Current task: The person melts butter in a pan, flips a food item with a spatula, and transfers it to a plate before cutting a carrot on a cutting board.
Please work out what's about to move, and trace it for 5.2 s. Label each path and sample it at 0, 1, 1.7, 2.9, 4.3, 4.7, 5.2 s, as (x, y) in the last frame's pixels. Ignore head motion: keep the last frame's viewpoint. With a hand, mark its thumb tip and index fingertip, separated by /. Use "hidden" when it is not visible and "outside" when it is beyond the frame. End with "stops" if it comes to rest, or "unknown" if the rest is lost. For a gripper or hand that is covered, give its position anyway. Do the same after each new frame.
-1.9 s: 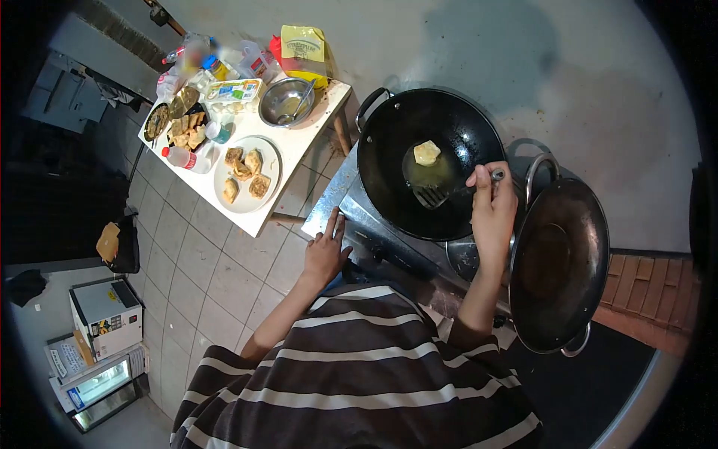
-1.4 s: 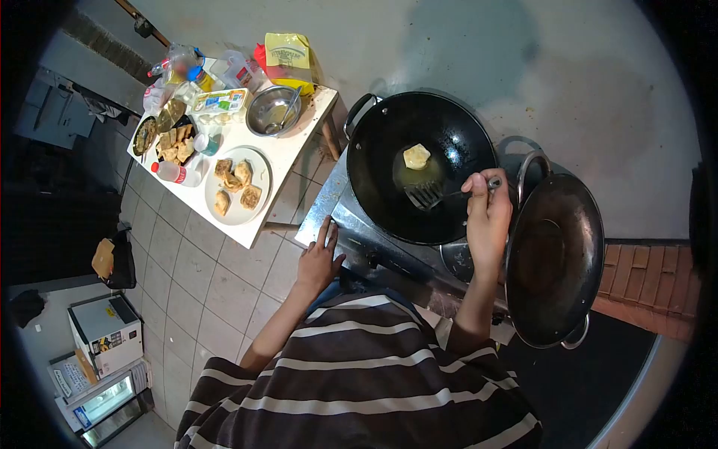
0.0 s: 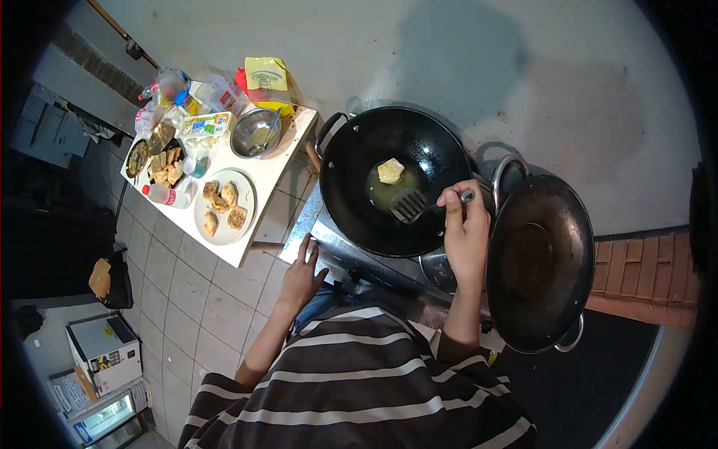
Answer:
black slotted spatula: (423, 203) (423, 208) (413, 200) (417, 206) (411, 212) stops

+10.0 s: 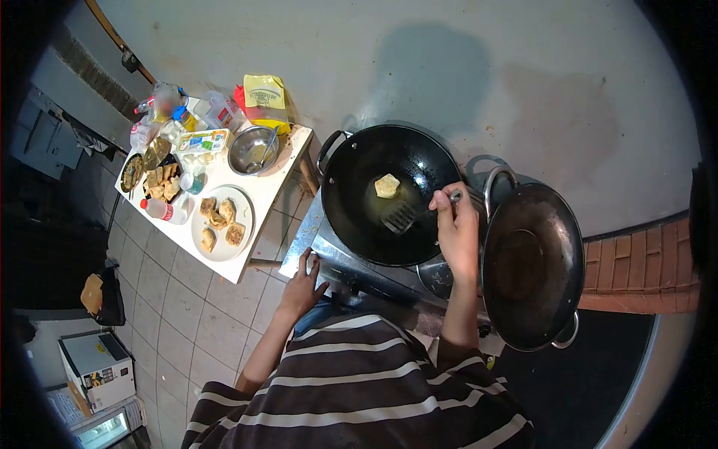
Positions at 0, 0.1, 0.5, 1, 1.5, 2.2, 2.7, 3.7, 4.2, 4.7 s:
black slotted spatula: (413, 214) (415, 212) (416, 220) (412, 220) (416, 219) (414, 222) (413, 220) (404, 201) stops
pale battered food piece: (387, 186) (387, 186) (387, 186) (387, 186) (387, 186) (387, 186) (387, 186) (371, 182) (371, 186) (372, 209)
right hand: (436, 189)/(440, 196) (442, 188)/(445, 195) (438, 192)/(442, 197) (435, 195)/(439, 200) (439, 193)/(443, 200) (439, 194)/(442, 201) (435, 191)/(438, 198) (421, 187)/(426, 189) (429, 205)/(420, 208) (434, 215)/(425, 221)

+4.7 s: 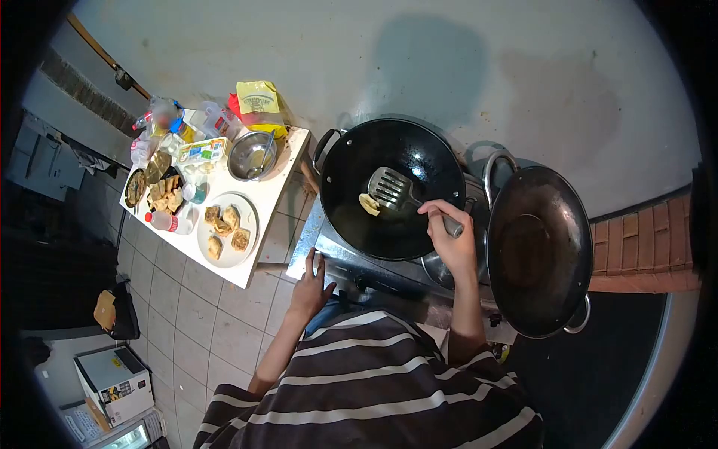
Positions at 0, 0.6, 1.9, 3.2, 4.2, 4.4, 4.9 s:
black slotted spatula: (406, 194) (416, 199) (415, 199) (423, 209) (410, 207) (414, 203) (418, 180)
pale battered food piece: (369, 204) (379, 204) (378, 193) (376, 186) stops
right hand: (431, 205)/(423, 212) (438, 213)/(432, 217) (435, 208)/(431, 212) (429, 186)/(440, 191) (420, 185)/(430, 190) (427, 184)/(435, 190) (428, 184)/(432, 187)

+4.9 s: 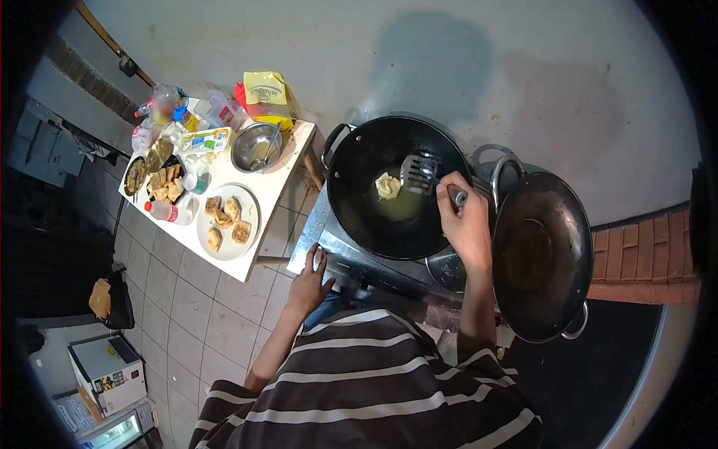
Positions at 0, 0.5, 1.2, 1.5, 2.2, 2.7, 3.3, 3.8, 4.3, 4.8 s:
black slotted spatula: (431, 181) (429, 197) (424, 216) (411, 197) (433, 204) (435, 207) (435, 207) (430, 195) (423, 192) (431, 194)
pale battered food piece: (387, 185) (390, 199) (396, 200) (386, 180) (399, 189) (399, 189) (399, 189) (391, 189) (382, 185) (384, 187)
right hand: (440, 185)/(444, 188) (443, 210)/(445, 210) (441, 198)/(446, 203) (429, 180)/(432, 186) (438, 184)/(449, 187) (444, 185)/(454, 191) (444, 192)/(450, 198) (447, 185)/(451, 189) stops

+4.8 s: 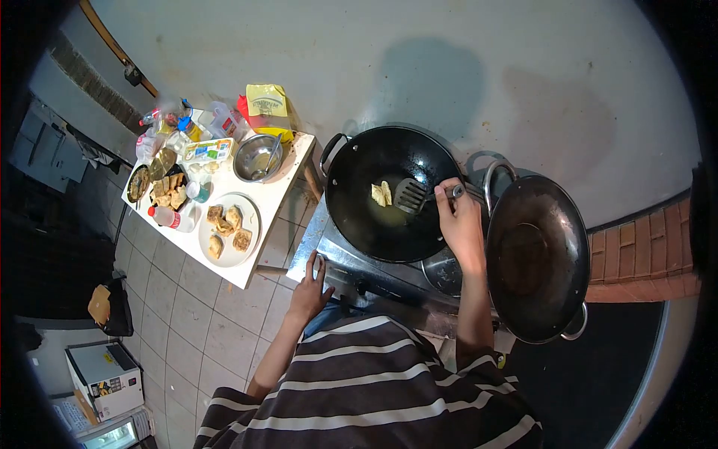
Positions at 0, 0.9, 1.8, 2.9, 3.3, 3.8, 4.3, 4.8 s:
black slotted spatula: (423, 196) (422, 220) (415, 219) (414, 222) (419, 221) (416, 217) (422, 192) (403, 201)
pale battered food piece: (381, 194) (381, 194) (381, 194) (381, 194) (381, 194) (381, 194) (381, 194) (371, 206)
right hand: (440, 185)/(444, 190) (437, 190)/(444, 200) (434, 188)/(438, 198) (441, 191)/(446, 199) (440, 195)/(444, 202) (439, 195)/(442, 204) (438, 190)/(441, 194) (427, 199)/(429, 202)

